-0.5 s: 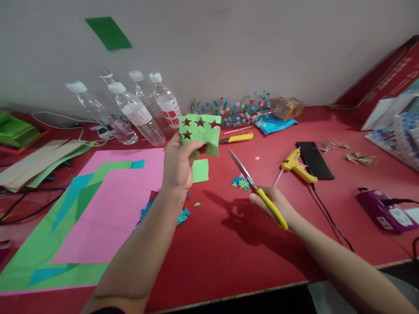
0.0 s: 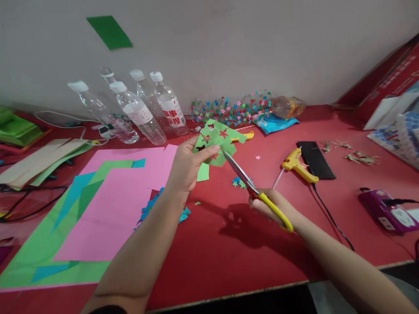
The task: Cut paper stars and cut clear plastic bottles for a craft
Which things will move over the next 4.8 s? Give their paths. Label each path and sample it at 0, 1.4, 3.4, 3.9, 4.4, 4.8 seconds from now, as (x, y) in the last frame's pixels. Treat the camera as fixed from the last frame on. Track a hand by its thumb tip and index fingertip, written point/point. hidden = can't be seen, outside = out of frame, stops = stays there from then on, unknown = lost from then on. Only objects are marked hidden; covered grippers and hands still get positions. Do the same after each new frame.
scissors with yellow and red handles: (258, 193) (262, 191) (211, 219) (211, 212) (218, 216) (232, 204)
light green paper with star cutouts: (219, 140) (226, 151) (207, 209) (204, 217) (218, 208) (243, 199)
left hand: (221, 147)/(217, 141) (229, 155)/(225, 152) (209, 215)/(214, 204) (205, 214)/(204, 223) (218, 213)/(214, 207) (243, 203)/(239, 196)

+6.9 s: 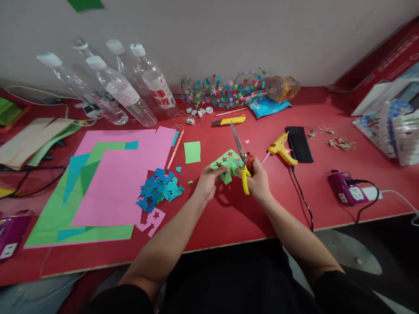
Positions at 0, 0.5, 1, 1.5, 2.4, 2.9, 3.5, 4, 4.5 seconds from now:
scissors with yellow and red handles: (244, 163) (235, 170) (234, 177) stops
light green paper with star cutouts: (227, 165) (202, 150) (192, 148) (196, 149) (206, 151) stops
left hand: (229, 166)/(225, 167) (206, 153)/(204, 151) (192, 151)/(194, 155) (195, 150)/(194, 156) (202, 153)/(204, 158) stops
right hand: (236, 171)/(245, 168) (228, 177)/(241, 175) (226, 189)/(239, 186) (227, 187)/(240, 193) stops

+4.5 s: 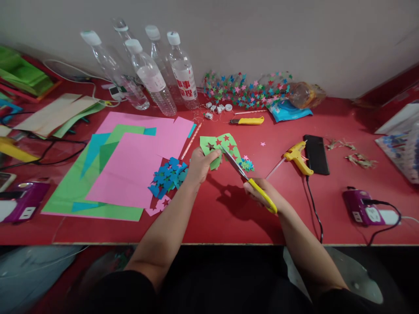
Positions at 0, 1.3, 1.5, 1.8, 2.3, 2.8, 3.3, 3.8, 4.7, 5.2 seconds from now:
light green paper with star cutouts: (223, 147) (226, 147) (226, 147) (226, 146) (223, 142) (218, 139) (220, 141) stops
left hand: (221, 151)/(219, 153) (224, 151)/(220, 154) (224, 151)/(220, 154) (223, 150)/(220, 152) (225, 149)/(223, 151) (216, 144)/(214, 145) (218, 147)/(218, 149) (219, 147)/(219, 148) (220, 147)/(218, 150) (215, 147)/(214, 150)
right hand: (241, 184)/(251, 194) (235, 182)/(237, 196) (233, 182)/(239, 195) (234, 183)/(242, 194) (235, 183)/(244, 193) (232, 185)/(244, 194) stops

